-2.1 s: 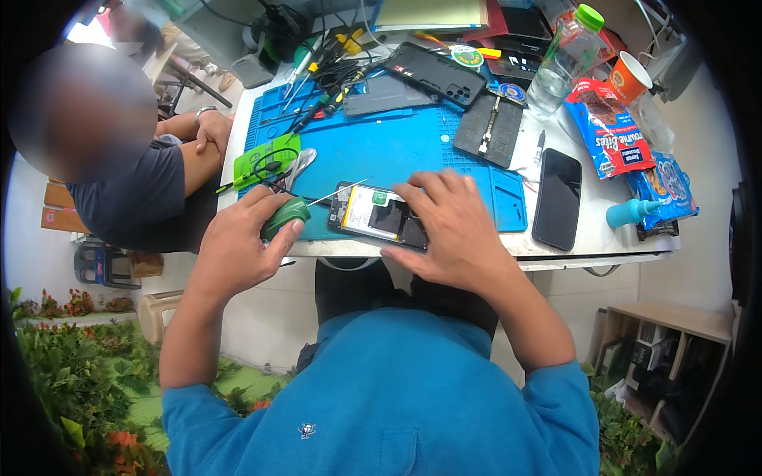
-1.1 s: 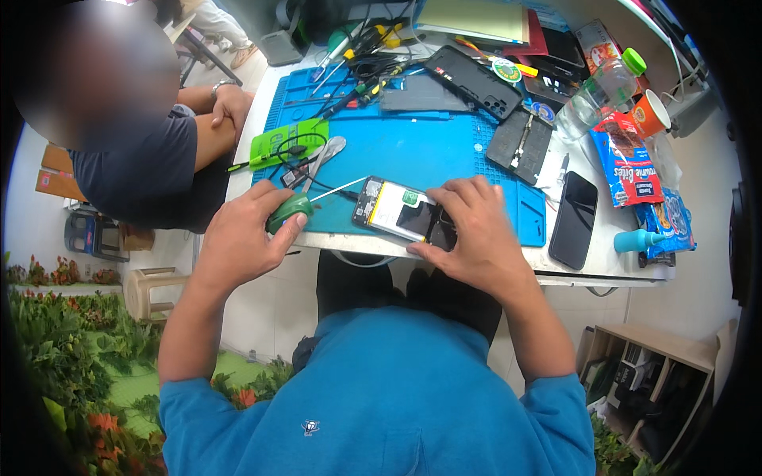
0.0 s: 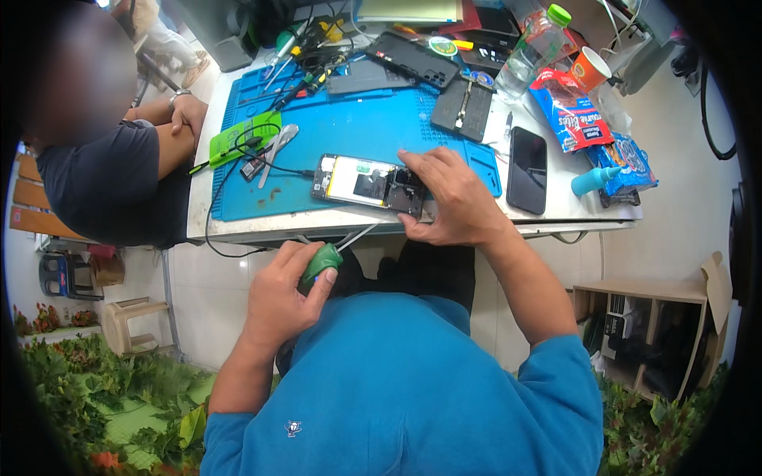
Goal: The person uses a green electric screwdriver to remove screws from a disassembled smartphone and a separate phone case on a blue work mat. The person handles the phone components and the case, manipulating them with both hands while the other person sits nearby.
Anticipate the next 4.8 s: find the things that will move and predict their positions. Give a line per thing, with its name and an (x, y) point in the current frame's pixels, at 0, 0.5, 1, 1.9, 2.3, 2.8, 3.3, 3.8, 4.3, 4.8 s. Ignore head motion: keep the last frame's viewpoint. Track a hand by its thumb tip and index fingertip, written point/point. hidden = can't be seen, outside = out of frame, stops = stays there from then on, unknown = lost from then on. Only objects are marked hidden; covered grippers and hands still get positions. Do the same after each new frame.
green electric screwdriver: (321, 263) (282, 264) (277, 268) (280, 269) (279, 270) (282, 259) (292, 206) (307, 195) (249, 254) (247, 255)
disassembled smartphone: (369, 184) (365, 163) (348, 119) stops
gray phone back cover: (369, 77) (369, 77) (369, 77) (361, 84) (334, 61) (366, 152) (359, 184) (370, 189) (365, 186) (363, 189)
left hand: (327, 271)/(321, 247) (292, 269)/(285, 249) (286, 271)/(280, 254) (288, 272)/(283, 256) (286, 273)/(281, 256) (280, 265)/(289, 247) (323, 224)/(318, 196) (325, 213)/(320, 189) (256, 258)/(251, 231) (255, 262)/(250, 234)
right hand: (411, 215)/(401, 150) (408, 186)/(396, 137) (394, 112)/(401, 78) (362, 101)/(352, 68) (324, 87)/(318, 48) (345, 134)/(346, 116) (396, 176)/(403, 156) (376, 227)/(351, 204) (361, 224)/(335, 196) (352, 227)/(324, 201)

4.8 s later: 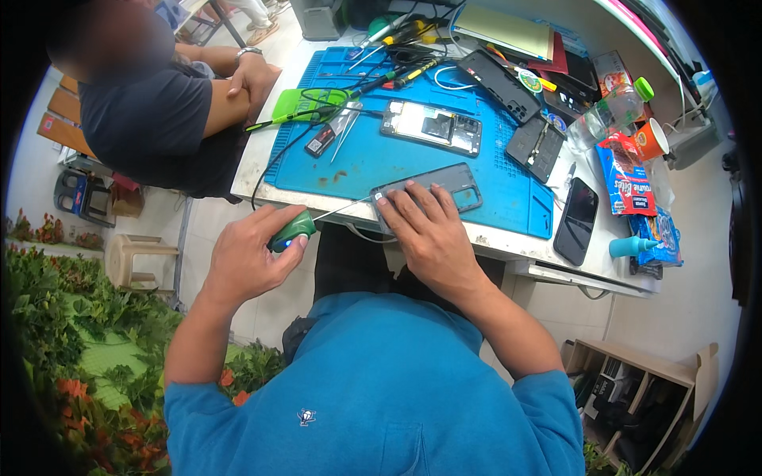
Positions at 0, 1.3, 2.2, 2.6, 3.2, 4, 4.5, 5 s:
green electric screwdriver: (293, 230) (299, 223) (313, 215) (305, 219) (309, 216) (299, 213) (328, 288) (291, 239)
left hand: (299, 239)/(301, 209) (306, 233)/(310, 206) (319, 226)/(322, 195) (311, 230)/(316, 199) (316, 228)/(320, 196) (309, 228)/(313, 194) (322, 307)/(352, 272) (289, 257)/(309, 221)
right hand: (403, 230)/(384, 198) (403, 235)/(384, 202) (404, 236)/(385, 204) (405, 235)/(385, 204) (405, 236)/(385, 204) (393, 248)/(407, 201) (421, 337)/(431, 330) (483, 293)/(496, 305)

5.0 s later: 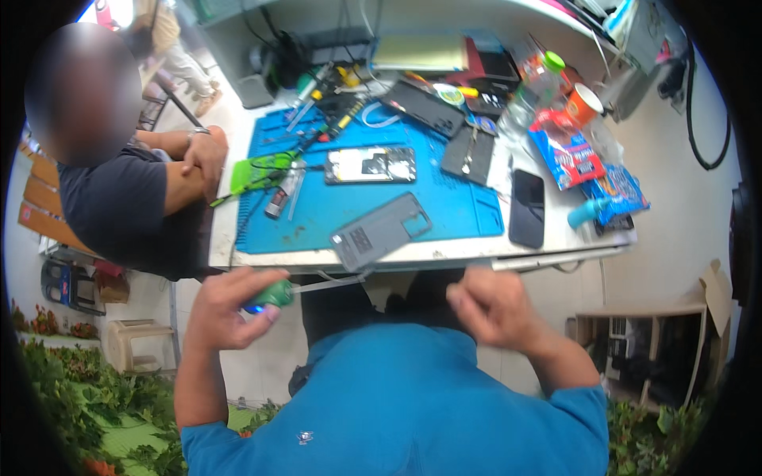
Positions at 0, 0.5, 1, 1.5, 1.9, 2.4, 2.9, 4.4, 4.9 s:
green electric screwdriver: (270, 294) (272, 269) (274, 263) (277, 265) (281, 259) (284, 257) (287, 269) (295, 259) (292, 260)
left hand: (272, 310)/(282, 275) (280, 279)/(277, 249) (287, 273)/(282, 245) (288, 274)/(283, 246) (289, 266)/(283, 236) (294, 269)/(289, 238) (299, 280)/(292, 250) (302, 272)/(297, 241) (304, 272)/(298, 241)
right hand: (449, 300)/(465, 307) (432, 268)/(426, 223) (360, 268)/(343, 243) (362, 269)/(344, 244) (362, 269)/(344, 245) (360, 270)/(343, 245) (363, 274)/(350, 253) (369, 267)/(357, 251) (369, 268)/(357, 251)

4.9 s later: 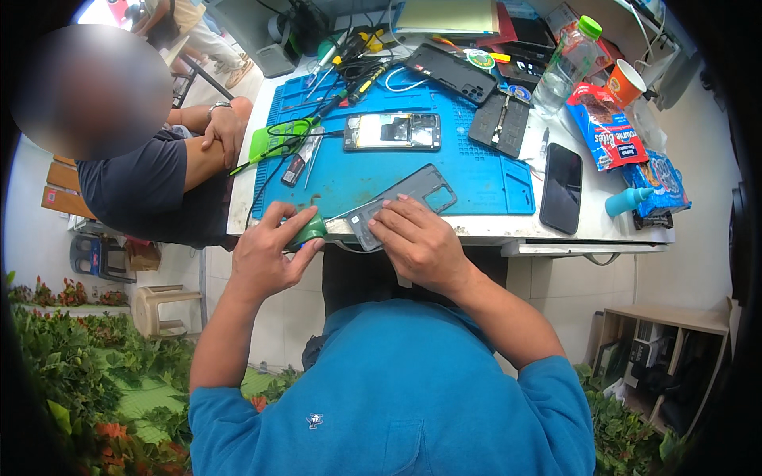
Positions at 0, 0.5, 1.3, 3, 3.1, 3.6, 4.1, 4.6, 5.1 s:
green electric screwdriver: (306, 230) (306, 230) (313, 222) (312, 204) (314, 201) (305, 209) stops
left hand: (318, 242)/(313, 210) (318, 241)/(312, 208) (323, 235)/(320, 202) (319, 218)/(321, 186) (321, 215)/(326, 181) (312, 222)/(316, 190) (310, 223)/(314, 188) (321, 219)/(323, 185) (319, 221)/(319, 188)

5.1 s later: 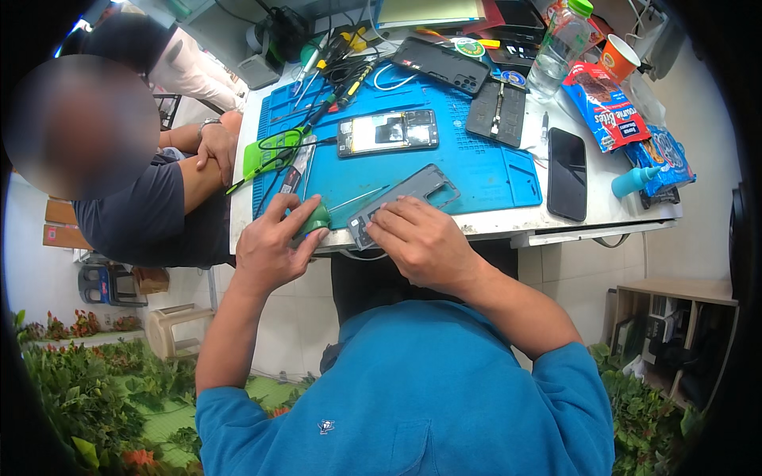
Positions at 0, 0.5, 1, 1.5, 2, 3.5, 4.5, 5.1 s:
green electric screwdriver: (311, 220) (306, 232) (322, 216) (329, 212) (326, 217) (348, 199) (343, 307) (313, 227)
left hand: (321, 232)/(318, 199) (317, 243)/(312, 211) (330, 230)/(327, 195) (339, 226)/(334, 193) (337, 229)/(331, 196) (361, 213)/(355, 180) (339, 330)/(364, 289) (322, 235)/(316, 205)
right hand: (386, 244)/(375, 224) (386, 243)/(374, 224) (388, 242)/(372, 226) (383, 244)/(372, 224) (381, 242)/(371, 223) (393, 239)/(377, 223) (448, 341)/(456, 336) (528, 196)/(524, 185)

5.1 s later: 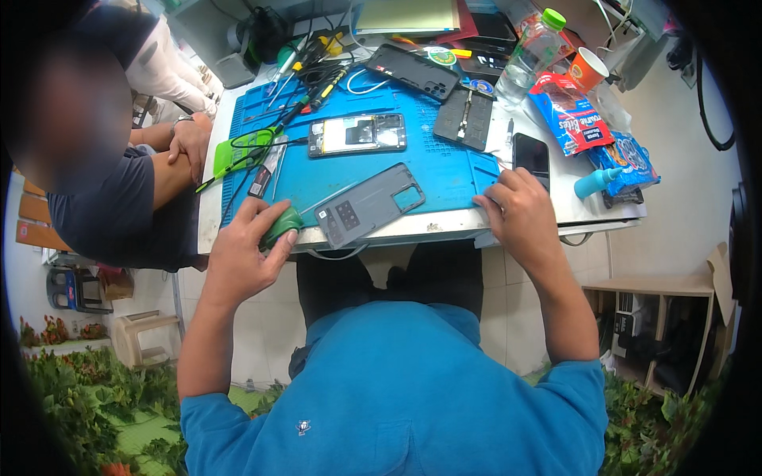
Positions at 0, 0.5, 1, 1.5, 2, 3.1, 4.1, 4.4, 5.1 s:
green electric screwdriver: (282, 226) (293, 222) (294, 220) (289, 216) (303, 226) (311, 220) (312, 218) (316, 215) (318, 216)
left hand: (291, 234)/(286, 205) (298, 233)/(295, 203) (297, 232)/(294, 202) (295, 227)/(293, 197) (310, 237)/(307, 207) (319, 229)/(317, 199) (320, 229)/(316, 200) (322, 227)/(320, 195) (325, 226)/(323, 195)
right hand: (492, 197)/(488, 187) (368, 243)/(365, 208) (367, 241)/(366, 213) (372, 228)/(361, 206) (376, 243)/(368, 222) stops

